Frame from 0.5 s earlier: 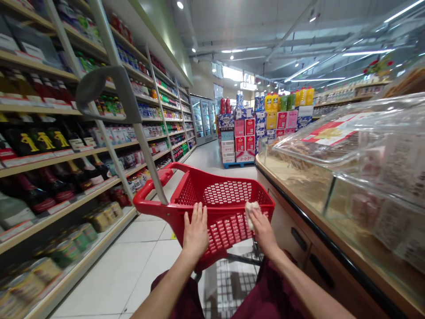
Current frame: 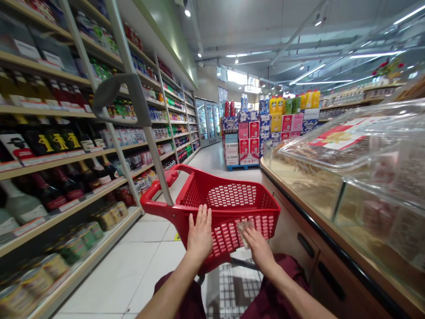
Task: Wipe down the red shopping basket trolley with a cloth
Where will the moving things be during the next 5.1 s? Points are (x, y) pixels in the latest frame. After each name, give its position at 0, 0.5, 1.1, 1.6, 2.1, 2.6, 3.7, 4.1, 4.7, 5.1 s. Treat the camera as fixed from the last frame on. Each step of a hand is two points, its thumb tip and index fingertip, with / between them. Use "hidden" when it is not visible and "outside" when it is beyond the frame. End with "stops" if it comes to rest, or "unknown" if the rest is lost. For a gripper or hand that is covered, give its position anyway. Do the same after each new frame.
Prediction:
red shopping basket trolley: (218, 216) (220, 216) (219, 216) (219, 214) (219, 214) (219, 210) (213, 205) (205, 206) (202, 208) (200, 209)
small white cloth: (244, 231) (232, 234) (210, 216) (200, 233) (184, 227) (229, 207) (199, 149) (216, 194) (233, 193) (224, 195)
left hand: (209, 231)/(209, 209) (209, 231)/(210, 210) (193, 232)/(197, 212) (161, 218)/(163, 198) (167, 219)/(169, 199) (175, 214)/(175, 201) (199, 213)/(202, 208) (205, 210)/(204, 198) (212, 209)/(213, 193) (209, 208)/(211, 193)
right hand: (253, 235)/(240, 225) (240, 236)/(228, 225) (220, 230)/(209, 221) (206, 234)/(193, 227) (190, 231)/(179, 224) (230, 209)/(221, 201) (208, 164)/(193, 155) (224, 204)/(212, 198) (241, 198)/(225, 193) (230, 199)/(215, 193)

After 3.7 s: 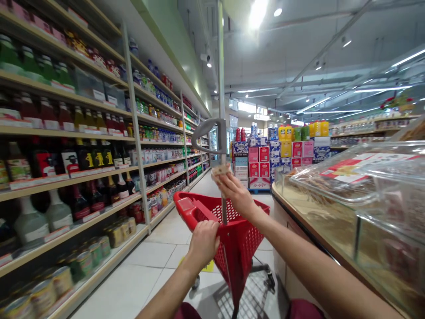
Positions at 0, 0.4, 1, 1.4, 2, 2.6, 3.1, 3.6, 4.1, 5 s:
red shopping basket trolley: (229, 228) (222, 228) (219, 229) (217, 231) (221, 232) (218, 231) (222, 232) (234, 228) (240, 228) (236, 230)
small white cloth: (220, 175) (232, 217) (249, 217) (241, 218) (251, 219) (242, 217) (240, 222) (224, 221) (227, 221) (244, 220)
left hand: (216, 234)/(219, 230) (222, 232)/(221, 220) (228, 232)/(229, 215) (225, 230)/(227, 215) (252, 221)/(252, 213) (239, 218)/(240, 212) (239, 219)/(240, 209) (221, 215)/(222, 208) (224, 214)/(225, 208) (243, 217)/(243, 209)
right hand: (227, 188)/(215, 180) (239, 227)/(228, 221) (256, 223)/(241, 217) (246, 223)/(232, 215) (252, 210)/(249, 196) (244, 220)/(243, 205) (251, 221)/(247, 210) (259, 219)/(254, 212) (268, 219)/(265, 212) (269, 221)/(265, 211)

